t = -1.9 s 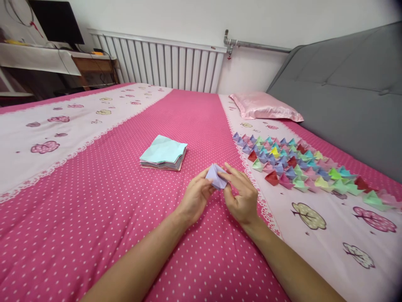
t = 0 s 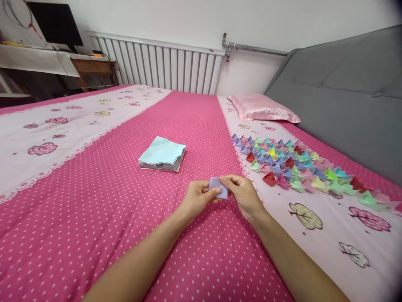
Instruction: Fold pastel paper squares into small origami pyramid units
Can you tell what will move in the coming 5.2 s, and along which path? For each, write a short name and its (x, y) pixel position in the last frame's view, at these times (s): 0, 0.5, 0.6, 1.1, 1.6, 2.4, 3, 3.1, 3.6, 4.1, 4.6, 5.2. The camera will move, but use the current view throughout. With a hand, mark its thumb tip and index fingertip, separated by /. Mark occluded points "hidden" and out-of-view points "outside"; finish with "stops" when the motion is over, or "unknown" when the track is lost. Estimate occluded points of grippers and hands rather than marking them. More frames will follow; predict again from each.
lavender folded origami paper: (219, 188) (215, 183) (214, 183) (210, 178) (219, 184) (221, 188) (214, 197) stops
left hand: (226, 189)/(225, 190) (224, 187)/(223, 190) (223, 186)/(221, 190) (219, 181)/(218, 185) (225, 188)/(224, 192) (227, 196)/(219, 205) (205, 198)/(212, 196) (206, 198)/(212, 195) (208, 196)/(213, 197) (208, 191)/(208, 196) (205, 189)/(205, 190) (207, 192)/(208, 192)
right hand: (221, 177)/(219, 182) (220, 179)/(221, 183) (220, 179)/(220, 182) (220, 179)/(222, 187) (219, 179)/(218, 180) (221, 176)/(223, 187) (212, 186)/(212, 190) (213, 187)/(214, 185) (218, 204)/(214, 198) (219, 195)/(216, 198) (218, 192)/(217, 188) (217, 191)/(217, 190)

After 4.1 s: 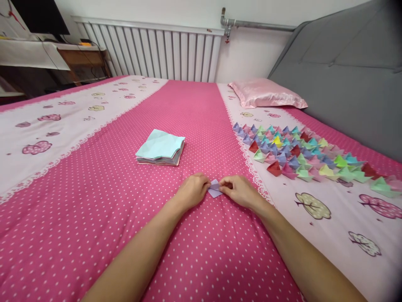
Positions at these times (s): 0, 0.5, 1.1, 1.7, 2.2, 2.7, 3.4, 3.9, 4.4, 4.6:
lavender folded origami paper: (215, 188) (214, 188) (215, 188) (215, 188) (216, 181) (219, 179) (216, 181) (215, 173) (214, 177) (213, 172)
left hand: (209, 184)/(209, 189) (206, 182)/(206, 183) (208, 185)/(209, 185) (212, 185)/(210, 185) (216, 180)/(215, 177) (216, 176)/(215, 169) (219, 179)/(215, 180) (212, 172)/(210, 173) (215, 176)/(214, 171) (211, 173)/(212, 171)
right hand: (220, 188)/(217, 191) (219, 185)/(218, 181) (218, 184)/(218, 183) (216, 182)/(214, 181) (218, 179)/(218, 169) (221, 172)/(221, 167) (218, 176)/(218, 170) (222, 171)/(223, 168) (221, 174)/(221, 173) (220, 175)/(221, 168)

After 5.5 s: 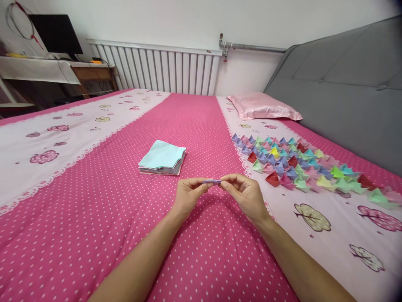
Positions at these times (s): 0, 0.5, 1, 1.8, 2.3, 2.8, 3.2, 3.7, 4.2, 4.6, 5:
lavender folded origami paper: (213, 183) (215, 188) (209, 192) (215, 188) (216, 186) (219, 183) (219, 180) (217, 180) (218, 188) (215, 187) (211, 193)
left hand: (212, 184)/(214, 182) (214, 187)/(217, 185) (216, 194)/(216, 197) (218, 191)/(216, 197) (212, 188)/(213, 184) (212, 187)/(216, 183) (216, 187)/(217, 182) (216, 184)/(215, 179) (217, 187)/(214, 173) (213, 181)/(213, 181) (210, 183)/(212, 189)
right hand: (222, 182)/(221, 180) (221, 184)/(220, 186) (216, 192)/(212, 185) (218, 187)/(218, 186) (221, 186)/(222, 183) (223, 185)/(224, 183) (223, 187)/(224, 183) (221, 185)/(221, 186) (219, 185)/(218, 180) (219, 184)/(221, 186) (214, 189)/(214, 190)

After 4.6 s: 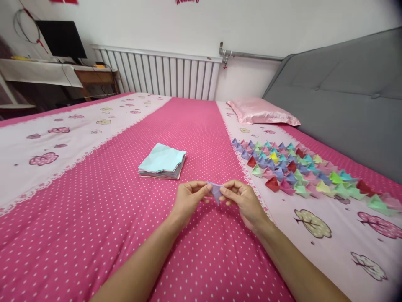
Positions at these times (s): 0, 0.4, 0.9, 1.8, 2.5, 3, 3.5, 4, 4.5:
lavender folded origami paper: (215, 191) (211, 197) (215, 186) (219, 191) (220, 191) (225, 185) (219, 186) (219, 187) (215, 190)
left hand: (214, 185)/(214, 184) (211, 187)/(213, 193) (218, 190)/(217, 195) (218, 193)/(220, 195) (218, 194)/(221, 196) (219, 192)/(221, 193) (221, 190)/(216, 189) (216, 193)/(217, 184) (214, 189)/(220, 185)
right hand: (220, 188)/(222, 190) (214, 193)/(215, 194) (217, 189)/(219, 190) (221, 186)/(221, 185) (225, 182)/(219, 187) (221, 187)/(224, 180) (220, 187)/(220, 181) (218, 192)/(217, 180) (223, 192)/(215, 187)

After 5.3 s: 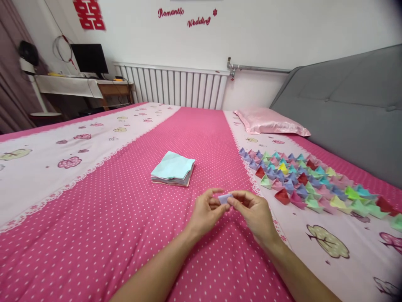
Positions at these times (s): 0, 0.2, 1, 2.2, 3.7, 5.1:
left hand: (233, 203)/(227, 195) (233, 205)/(226, 210) (233, 201)/(226, 204) (224, 200)/(227, 198) (223, 199)/(225, 200) (214, 199)/(216, 200)

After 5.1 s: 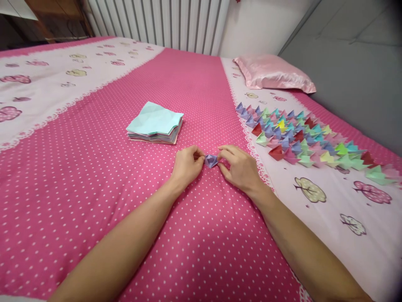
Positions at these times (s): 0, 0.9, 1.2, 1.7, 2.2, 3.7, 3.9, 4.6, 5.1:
left hand: (202, 158)/(204, 159) (210, 161)/(208, 156) (209, 161)/(208, 160) (211, 162)/(208, 162) (209, 164)/(214, 164) (210, 164)/(217, 164) (211, 164)/(218, 163) (203, 139)/(225, 145) (207, 144)/(226, 146)
right hand: (221, 162)/(216, 160) (220, 166)/(210, 162) (219, 164)/(211, 162) (219, 162)/(218, 161) (220, 163)/(216, 163) (217, 166)/(214, 165) (218, 164)/(215, 164) (215, 163)/(213, 162) (216, 162)/(217, 168)

